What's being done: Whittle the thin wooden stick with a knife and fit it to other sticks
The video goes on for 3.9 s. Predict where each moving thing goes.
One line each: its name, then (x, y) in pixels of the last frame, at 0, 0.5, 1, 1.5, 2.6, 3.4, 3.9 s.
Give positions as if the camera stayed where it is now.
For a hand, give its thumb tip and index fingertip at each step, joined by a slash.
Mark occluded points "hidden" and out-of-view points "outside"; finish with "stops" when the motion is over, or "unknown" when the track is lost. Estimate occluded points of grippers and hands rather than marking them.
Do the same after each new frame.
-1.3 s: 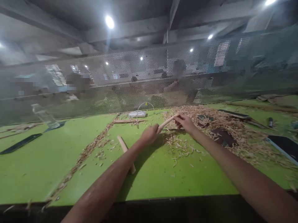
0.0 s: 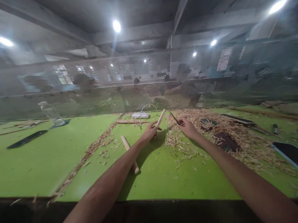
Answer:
pale peeled wooden stick: (158, 123) (163, 125) (164, 126) (164, 125) (162, 126) stops
small thin carving knife: (176, 120) (171, 126) (174, 124) hidden (169, 127) hidden hidden
left hand: (159, 126)/(160, 122) (163, 128)/(164, 123) (164, 129)/(165, 124) (164, 129)/(165, 123) (166, 129)/(164, 132) (167, 131)/(163, 134) (165, 132)/(165, 133)
right hand: (177, 125)/(177, 124) (173, 127)/(169, 127) (177, 125)/(173, 126) unknown

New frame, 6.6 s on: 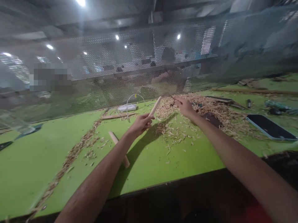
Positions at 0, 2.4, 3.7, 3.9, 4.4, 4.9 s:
pale peeled wooden stick: (152, 113) (152, 116) (154, 110) (155, 111) (156, 113) (157, 115)
small thin carving knife: (176, 100) hidden (158, 111) (160, 109) (165, 106) (164, 106)
left hand: (154, 115)/(154, 118) (157, 117)/(155, 120) (154, 114)/(154, 117) (156, 115)/(155, 119) (158, 118)/(156, 121) (160, 120)/(158, 122)

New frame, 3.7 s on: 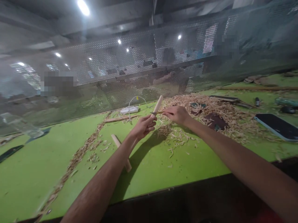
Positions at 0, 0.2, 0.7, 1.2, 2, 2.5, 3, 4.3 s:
pale peeled wooden stick: (155, 112) (156, 113) (158, 115) (159, 117) (156, 115) (158, 115) (153, 116) (147, 113)
small thin carving knife: (160, 113) (162, 111) (167, 108) (166, 108) (165, 108) (169, 106) (183, 100) (170, 112)
left hand: (156, 116)/(156, 120) (157, 117)/(157, 121) (159, 120)/(158, 123) (162, 122)/(160, 124) (156, 119)/(157, 122) (157, 121)/(159, 123) (156, 120)/(155, 120) (148, 114)/(150, 117)
right hand: (163, 112)/(161, 113) (165, 111)/(163, 111) (169, 108)/(168, 110) unknown

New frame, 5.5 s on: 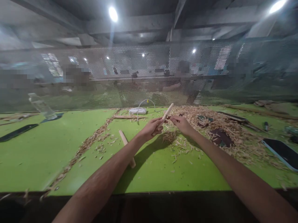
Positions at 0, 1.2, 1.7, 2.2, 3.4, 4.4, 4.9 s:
pale peeled wooden stick: (163, 118) (164, 118) (165, 119) (167, 117) (169, 120) (172, 125) (169, 118)
small thin carving knife: (170, 119) (170, 118) (180, 109) (169, 122) (172, 120) (186, 113) (171, 122)
left hand: (163, 120)/(167, 119) (167, 122)/(167, 121) (167, 124)/(169, 122) (167, 122)/(168, 121) (171, 128)/(172, 122) (173, 132)/(175, 126) (171, 125)/(171, 124)
right hand: (169, 118)/(166, 121) (169, 119)/(165, 117) (179, 111)/(177, 108) (169, 122)/(165, 120) (174, 121)/(170, 118) (186, 113)/(184, 112) (172, 123)/(168, 120)

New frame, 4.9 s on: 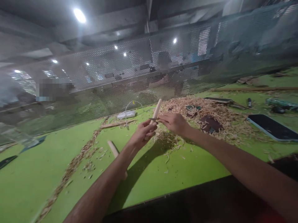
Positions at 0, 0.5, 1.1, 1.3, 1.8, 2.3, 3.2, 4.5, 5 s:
pale peeled wooden stick: (155, 116) (154, 118) (156, 119) (157, 120) (158, 121) (157, 121) (154, 118) (158, 123) (154, 118)
small thin carving knife: (158, 120) (160, 118) (161, 117) (164, 113) (165, 112) (167, 111) (160, 121) hidden (159, 121)
left hand: (157, 124)/(158, 122) (156, 123)/(157, 122) (159, 126)/(160, 123) (160, 127)/(160, 124) (161, 129)/(161, 126) (160, 132)/(160, 128) (156, 125)/(157, 123) (160, 131)/(162, 125) (157, 123)/(157, 123)

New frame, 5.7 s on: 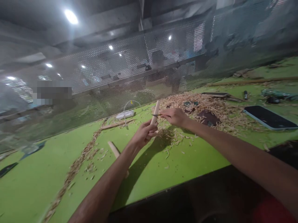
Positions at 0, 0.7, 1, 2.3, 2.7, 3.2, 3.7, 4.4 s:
small thin carving knife: (160, 115) (165, 111) (166, 108) (164, 114) (165, 112) (181, 99) (161, 116) (172, 105)
right hand: (162, 115)/(158, 115) (165, 112)/(161, 111) (167, 109)/(164, 108) (164, 114)/(161, 112) (166, 112)/(163, 111) (176, 100)/(174, 98) (163, 115)/(160, 115) (172, 106)/(171, 106)

